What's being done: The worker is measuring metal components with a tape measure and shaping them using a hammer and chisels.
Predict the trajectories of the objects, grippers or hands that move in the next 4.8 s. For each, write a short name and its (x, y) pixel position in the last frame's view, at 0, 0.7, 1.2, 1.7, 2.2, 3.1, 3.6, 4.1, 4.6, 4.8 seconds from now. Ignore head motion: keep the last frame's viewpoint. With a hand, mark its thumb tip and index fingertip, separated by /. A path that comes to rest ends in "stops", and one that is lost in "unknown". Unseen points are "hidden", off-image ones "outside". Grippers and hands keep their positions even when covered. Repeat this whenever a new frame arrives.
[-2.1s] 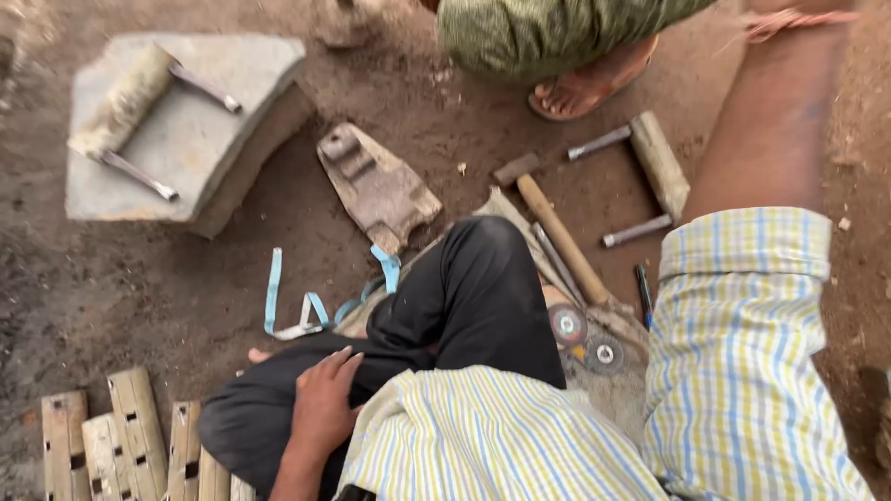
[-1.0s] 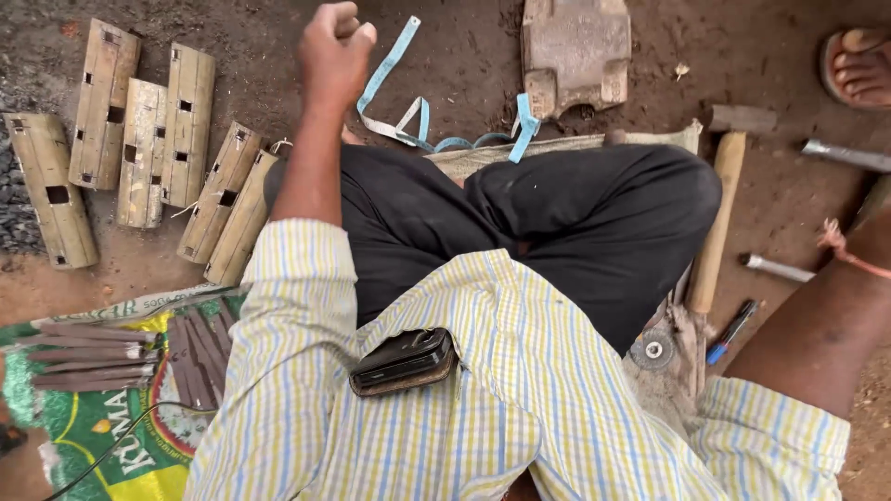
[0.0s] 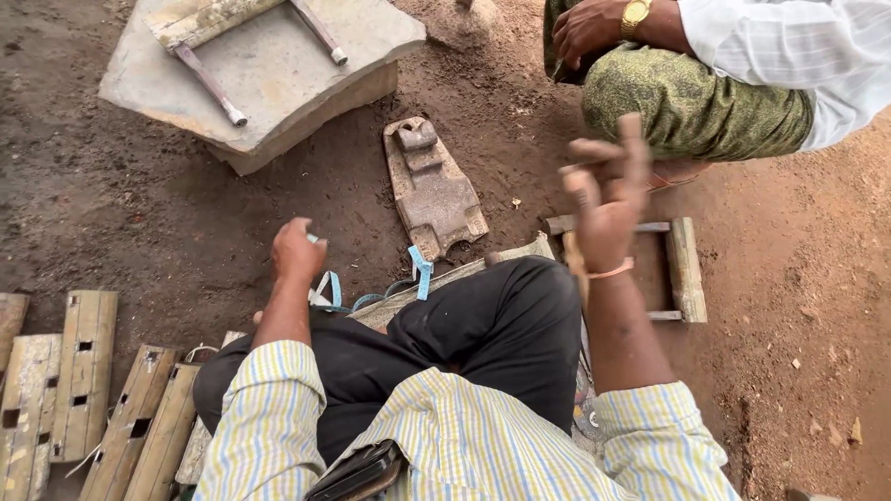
blue and white measuring tape: (329, 288) (312, 289) (338, 262) (353, 310) (246, 366) (337, 352) (368, 327) (395, 317) (391, 285) (330, 198)
left hand: (328, 243)/(312, 223) (158, 273)/(174, 266) outside (396, 311)/(400, 300) (130, 392)/(109, 413) (317, 438)/(243, 414) (300, 430)/(254, 410) (277, 428)/(258, 408) (276, 265)/(278, 256) (293, 207)/(290, 196)
right hand: (563, 179)/(618, 125) (414, 317)/(413, 312) (467, 267)/(462, 252) (410, 321)/(407, 311) (329, 349)/(327, 338) (427, 278)/(425, 274) (496, 223)/(498, 213) (504, 230)/(505, 215) (328, 274)/(289, 243) (346, 191)/(342, 191)

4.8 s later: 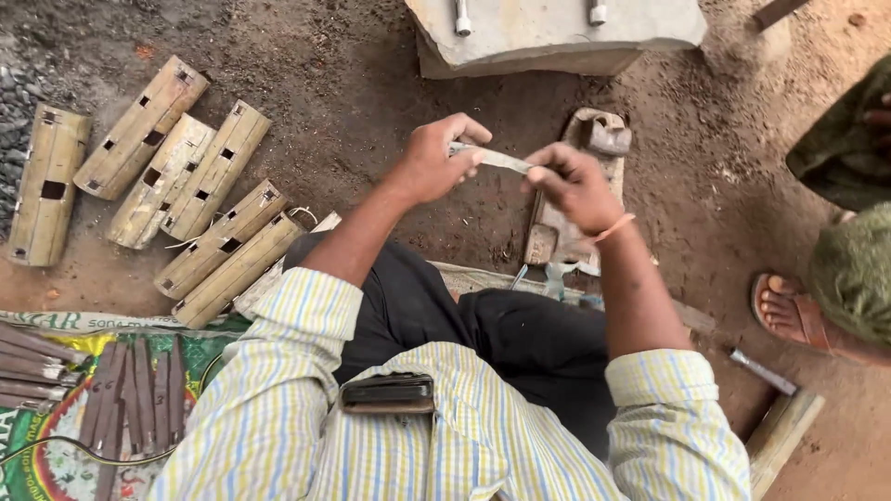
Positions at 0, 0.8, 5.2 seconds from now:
blue and white measuring tape: (508, 163) (572, 49) (614, 190)
left hand: (478, 153)/(482, 140) (462, 55)/(451, 41) unknown
right hand: (530, 171)/(526, 168) (613, 47)/(618, 42) (555, 150)/(558, 147)

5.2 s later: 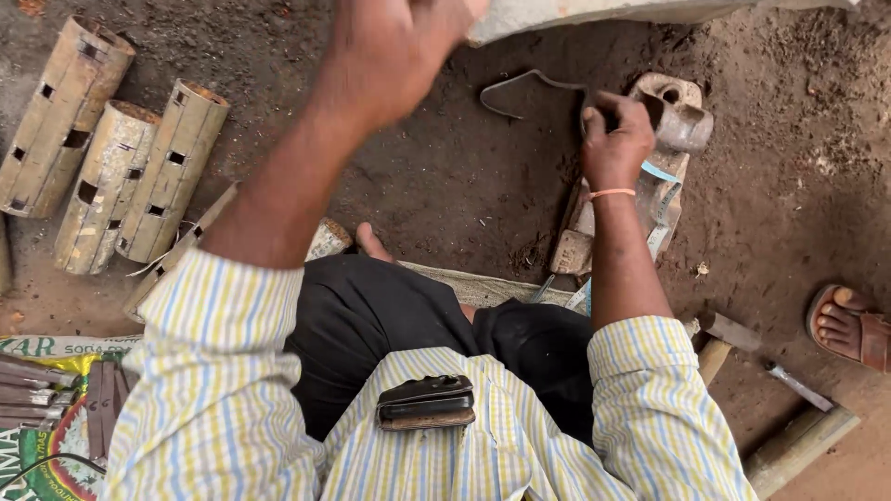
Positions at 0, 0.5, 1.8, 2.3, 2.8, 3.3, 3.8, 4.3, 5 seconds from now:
blue and white measuring tape: (654, 170) (662, 186) (653, 219) (689, 220) (724, 207) (698, 199) (708, 203) (725, 207) (611, 244)
right hand: (591, 102)/(595, 99) (565, 120)/(561, 103) (660, 55)/(669, 44) (720, 46)/(739, 22) (746, 24)/(761, 11) (734, 19)/(747, 11) (735, 19)/(753, 4) (770, 26)/(773, 24) (567, 286)/(570, 258)

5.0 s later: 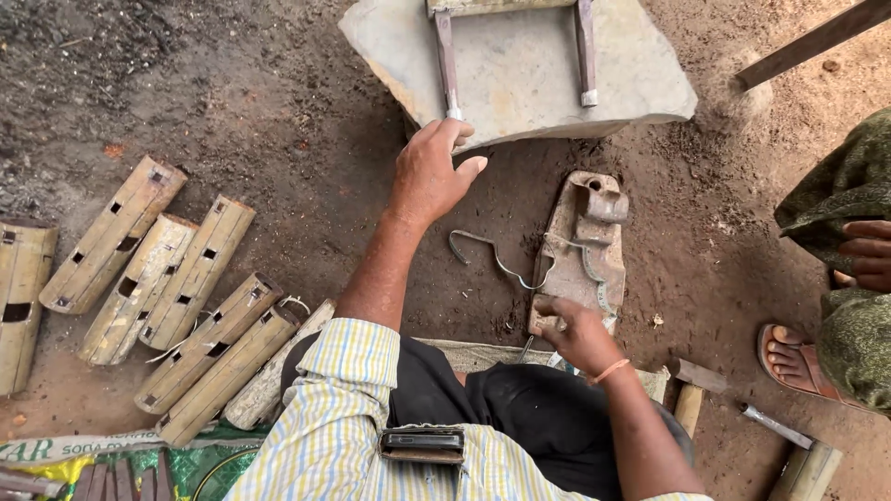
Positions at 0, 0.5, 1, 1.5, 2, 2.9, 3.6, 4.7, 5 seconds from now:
bamboo tube with square holes: (501, 4) (501, 4) outside outside (469, 101) (444, 187) (365, 162) (396, 237) (442, 221)
metal rod with silver socket tip: (447, 64) (447, 64) (447, 64) (427, 150) (410, 226) (434, 297) (534, 336) (524, 320) (522, 343)
metal rod with silver socket tip: (586, 53) (586, 53) (586, 53) (614, 33) (609, 194) (459, 287) (548, 339) (537, 330) (539, 365)
left hand: (483, 164)/(467, 133) (475, 130)/(460, 92) (489, 18)/outside (494, 17)/outside (462, 125)/(472, 64) (469, 186)/(434, 154) (366, 168)/(374, 90) (378, 247)/(426, 135) (439, 213)/(472, 164)
right hand: (542, 330)/(539, 305) (536, 318)/(536, 295) (537, 319)/(537, 297) (530, 325)/(530, 304) (571, 239)/(578, 211) (447, 302)/(451, 289) (544, 351)/(534, 334) (541, 329)/(534, 318) (534, 358)/(527, 343)

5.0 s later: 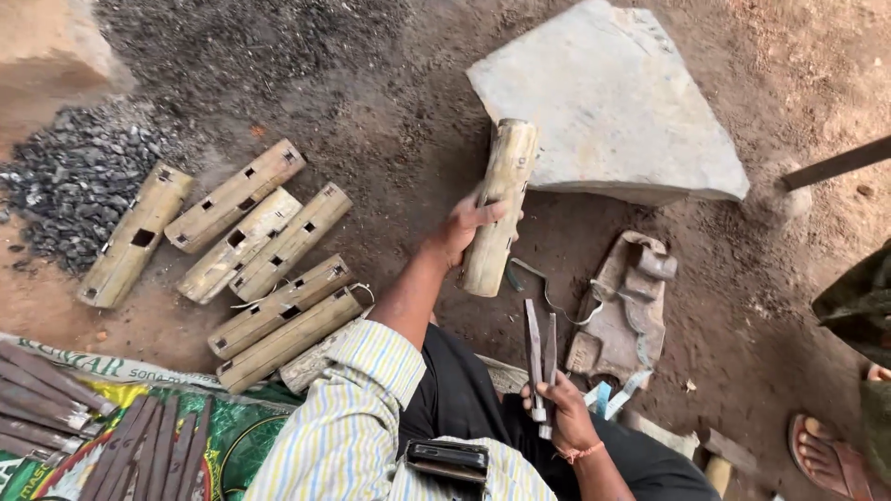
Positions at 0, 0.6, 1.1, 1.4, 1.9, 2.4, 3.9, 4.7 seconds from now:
bamboo tube with square holes: (501, 206) (495, 257) (512, 265) (500, 264) (544, 279) (569, 264) (539, 225) (490, 245)
metal rod with silver socket tip: (535, 356) (542, 366) (549, 366) (537, 337) (559, 363) (550, 364) (570, 316) (570, 304)
metal rod with silver socket tip: (550, 369) (593, 371) (608, 363) (574, 317) (585, 339) (600, 333) (594, 295) hidden
left hand: (497, 205)/(523, 186) (496, 224)/(529, 224) (522, 244)/(549, 242) (542, 252)/(565, 250) (561, 266)/(562, 245) (587, 268)/(555, 233) (530, 229)/(543, 217) (474, 221)/(513, 223)
right hand: (540, 384)/(535, 372) (570, 400)/(564, 382) (582, 394)/(574, 374) (561, 353)/(551, 337) (560, 365)/(564, 359) (557, 360)/(549, 321) (580, 318)/(588, 306) (632, 249)/(630, 248)

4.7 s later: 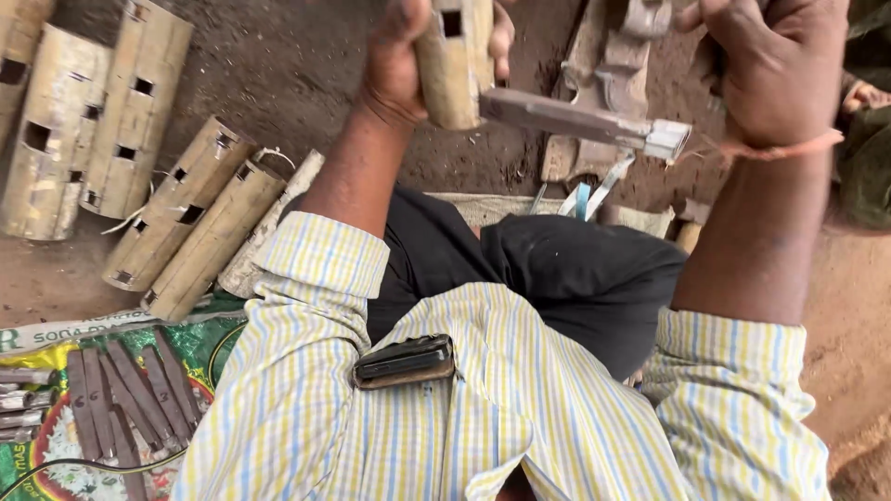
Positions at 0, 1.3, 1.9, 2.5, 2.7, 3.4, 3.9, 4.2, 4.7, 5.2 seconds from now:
bamboo tube with square holes: (454, 49) outside outside (572, 10) (584, 42) (591, 68) (593, 57) (606, 22) (609, 65) (595, 59)
metal rod with silver socket tip: (578, 122) (595, 83) (574, 67) (572, 190) (568, 203) (583, 227) (598, 213) (609, 204) (618, 214) (639, 94)
metal rod with silver socket tip: hidden (763, 123) (659, 76) outside (743, 13) (738, 6) outside outside outside (748, 20)
left hand: (419, 7)/outside outside outside (536, 68)/(577, 42) (554, 92)/(587, 68) (568, 110)/(585, 85) (576, 99)/(596, 89) (573, 72)/(619, 60) (572, 75)/(657, 80) (560, 42)/(649, 62)
right hand: (682, 14)/(680, 14) (690, 164)/(715, 136) (657, 146)/(689, 94) (721, 71)/(765, 4) (740, 58)/outside (743, 31)/outside (726, 4)/outside outside (764, 289)/(804, 174) (614, 258)/(680, 155)

